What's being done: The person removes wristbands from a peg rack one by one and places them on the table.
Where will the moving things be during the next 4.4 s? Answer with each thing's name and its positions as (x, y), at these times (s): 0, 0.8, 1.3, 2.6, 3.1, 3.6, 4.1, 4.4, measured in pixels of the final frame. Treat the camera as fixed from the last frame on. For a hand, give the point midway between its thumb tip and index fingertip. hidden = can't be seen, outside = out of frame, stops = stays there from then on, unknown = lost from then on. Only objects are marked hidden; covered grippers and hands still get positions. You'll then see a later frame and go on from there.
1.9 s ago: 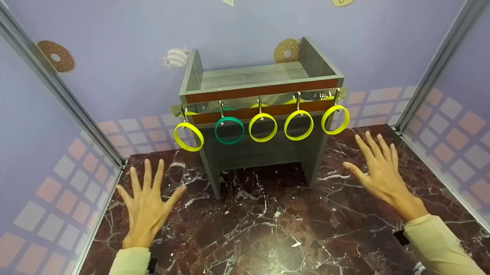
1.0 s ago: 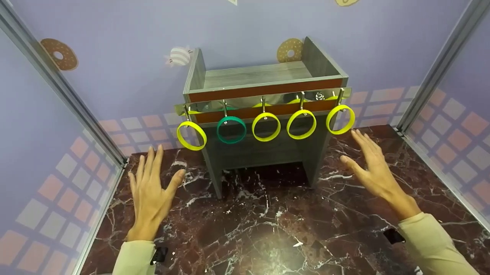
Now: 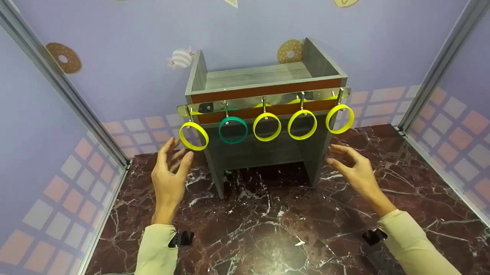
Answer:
yellow wristband: (194, 136) (194, 136) (195, 136) (189, 137) (183, 146) (182, 160) (189, 174) (193, 181)
left hand: (180, 143) (182, 139) (183, 138) (174, 139) (169, 149) (168, 163) (176, 176) (181, 181)
right hand: (326, 151) (320, 154) (318, 156) stops

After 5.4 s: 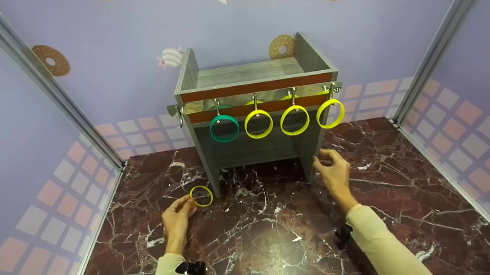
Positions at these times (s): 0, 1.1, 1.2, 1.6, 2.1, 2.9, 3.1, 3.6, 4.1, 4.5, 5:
green wristband: (224, 128) (224, 128) (224, 128) (224, 128) (224, 128) (224, 128) (224, 128) (223, 129) (223, 126) (221, 128) (211, 140)
left hand: (189, 194) (194, 198) (194, 199) (194, 197) (200, 180) (207, 146) (210, 140) (211, 134) (209, 128) (206, 131) (197, 143)

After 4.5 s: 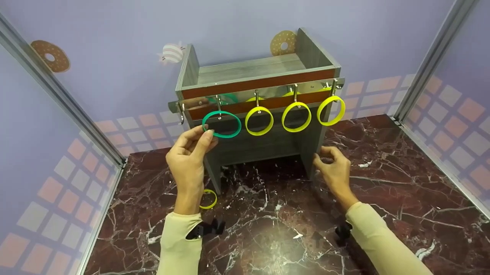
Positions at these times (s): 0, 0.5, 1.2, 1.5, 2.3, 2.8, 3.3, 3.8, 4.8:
green wristband: (222, 125) (212, 136) (202, 160) (199, 169) (191, 184) (186, 192) (185, 197) (185, 199) (186, 202)
left hand: (207, 128) (198, 140) (190, 163) (187, 172) (179, 185) (175, 193) (174, 198) (173, 201) (177, 202)

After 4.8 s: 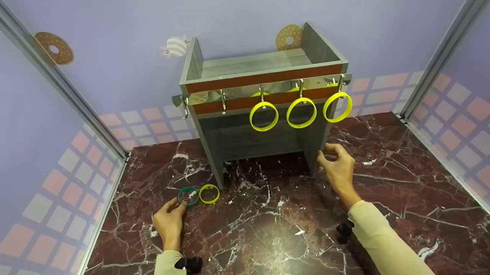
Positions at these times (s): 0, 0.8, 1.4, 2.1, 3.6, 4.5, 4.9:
left hand: (179, 196) (183, 191) (193, 175) (207, 168) (213, 167) stops
right hand: (318, 147) (318, 148) (318, 147) (318, 148) (318, 147) (338, 120) (344, 112)

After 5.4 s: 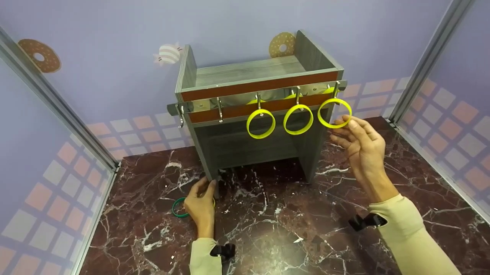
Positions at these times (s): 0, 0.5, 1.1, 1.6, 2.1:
right hand: (343, 117) (344, 120) (346, 119) (346, 116) (352, 111)

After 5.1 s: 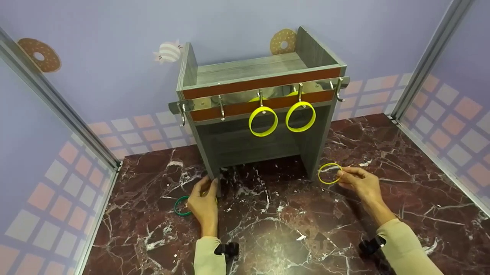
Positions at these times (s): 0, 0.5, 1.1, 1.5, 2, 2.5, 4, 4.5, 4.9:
right hand: (336, 168) (333, 170) (332, 172) (334, 173) (334, 166) (326, 153) (305, 121) (308, 120) (312, 116)

